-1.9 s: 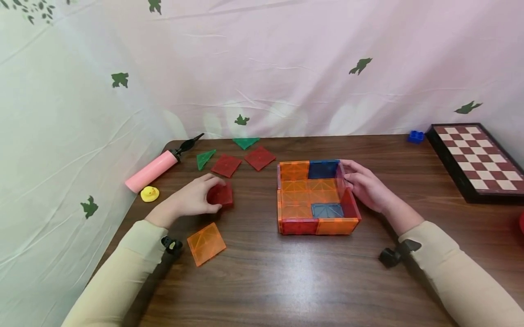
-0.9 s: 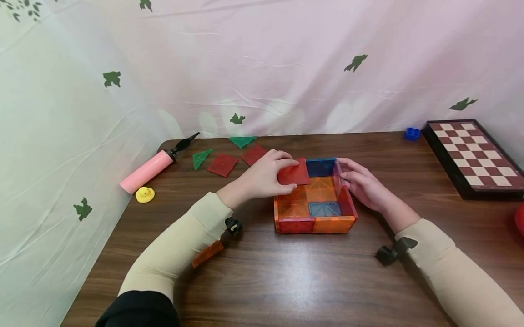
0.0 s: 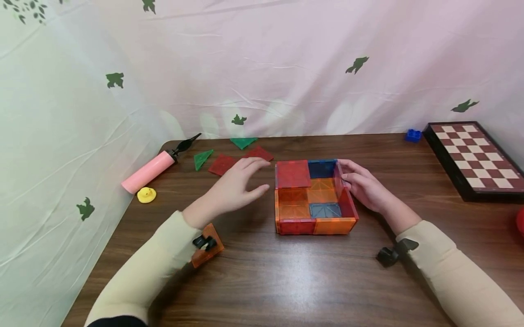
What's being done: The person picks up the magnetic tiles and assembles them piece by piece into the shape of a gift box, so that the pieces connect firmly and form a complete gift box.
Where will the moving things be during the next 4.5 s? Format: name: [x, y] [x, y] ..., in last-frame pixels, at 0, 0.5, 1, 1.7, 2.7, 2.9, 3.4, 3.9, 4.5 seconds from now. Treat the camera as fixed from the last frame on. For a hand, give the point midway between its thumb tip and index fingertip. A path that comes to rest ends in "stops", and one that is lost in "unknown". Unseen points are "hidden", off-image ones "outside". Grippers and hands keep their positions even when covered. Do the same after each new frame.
orange square magnetic tile: [208, 247] [208, 247] [216, 242] [264, 181] [335, 170] [335, 174] [326, 173] stops
left hand: [273, 177] [222, 224] [224, 239] [276, 182] [347, 172] [346, 175] [326, 157] [266, 152] [263, 161]

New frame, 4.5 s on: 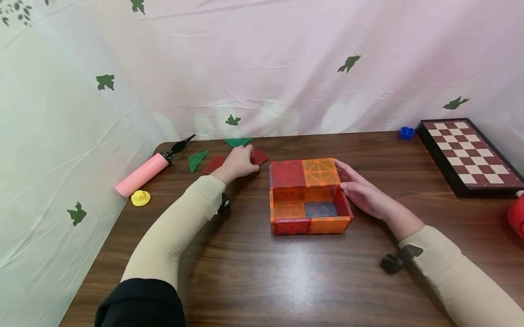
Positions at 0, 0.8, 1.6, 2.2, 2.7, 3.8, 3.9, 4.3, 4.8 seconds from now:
red square magnetic tile: [257, 157] [265, 165] [291, 204] stops
red square magnetic tile: [215, 164] [215, 164] [215, 164] [215, 164] [215, 164] [227, 168] [227, 168] [230, 169] [233, 172]
left hand: [258, 162] [271, 169] [297, 210] [296, 207] [239, 165] [230, 171] [229, 170] [232, 168] [234, 171]

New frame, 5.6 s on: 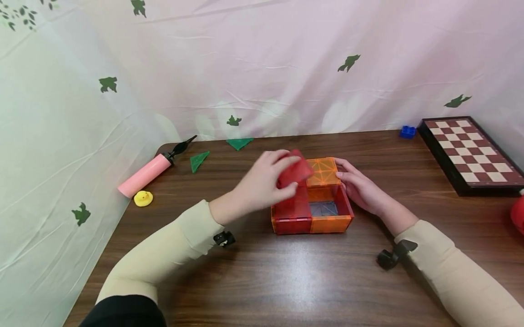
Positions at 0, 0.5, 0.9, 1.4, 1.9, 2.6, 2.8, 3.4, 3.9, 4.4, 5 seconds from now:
red square magnetic tile: [287, 173] [287, 173] [287, 173] [289, 174] [290, 170] [306, 169] [306, 169] [318, 166] stops
orange square magnetic tile: [323, 172] [323, 172] [323, 172] [322, 171] [323, 172] [323, 195] stops
red square magnetic tile: [292, 205] [292, 204] [291, 204] [291, 202] [287, 198] [275, 181] [275, 181] [284, 169] stops
red square magnetic tile: [294, 171] [338, 198] [335, 200] [329, 200] [326, 202] [292, 209] [292, 209] [289, 198] stops
green triangular magnetic tile: [197, 161] [197, 161] [197, 161] [197, 161] [197, 161] [197, 161] [197, 161] [197, 161] [197, 161] [202, 159] [214, 172]
left hand: [302, 172] [346, 205] [341, 207] [295, 197] [279, 199] [257, 187] [264, 199] [278, 186] [236, 163] [216, 169] [214, 172]
right hand: [338, 166] [338, 165] [337, 165] [338, 164] [344, 166] [352, 194] [347, 182] [338, 177] stops

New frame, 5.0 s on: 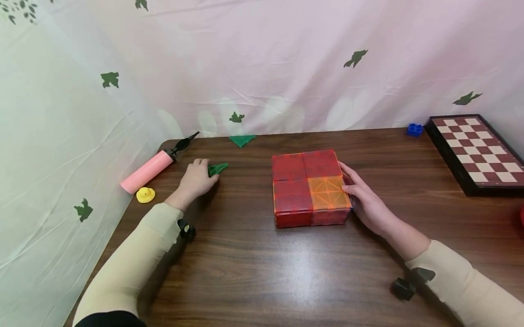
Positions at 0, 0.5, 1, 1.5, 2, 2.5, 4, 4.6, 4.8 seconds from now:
green triangular magnetic tile: [216, 169] [217, 170] [229, 166] [281, 165] [299, 174] [296, 173] [293, 174] stops
left hand: [216, 170] [214, 170] [226, 165] [275, 165] [294, 171] [293, 172] [288, 173] [285, 159] [268, 141]

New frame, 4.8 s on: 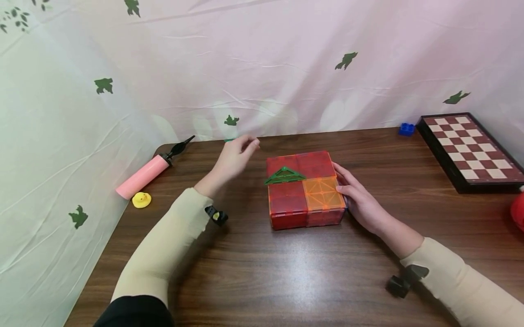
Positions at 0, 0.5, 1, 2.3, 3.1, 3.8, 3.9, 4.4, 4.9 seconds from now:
green triangular magnetic tile: [229, 141] [238, 141] [240, 161] [248, 165] [314, 157] [323, 172] [323, 172] [322, 171] [317, 171]
left hand: [263, 144] [246, 149] [247, 172] [246, 158] [307, 152] [321, 166] [321, 167] [319, 166] [264, 167]
right hand: [338, 174] [339, 174] [338, 174] [338, 174] [339, 174] [338, 174] [338, 174] [338, 174] [341, 185]

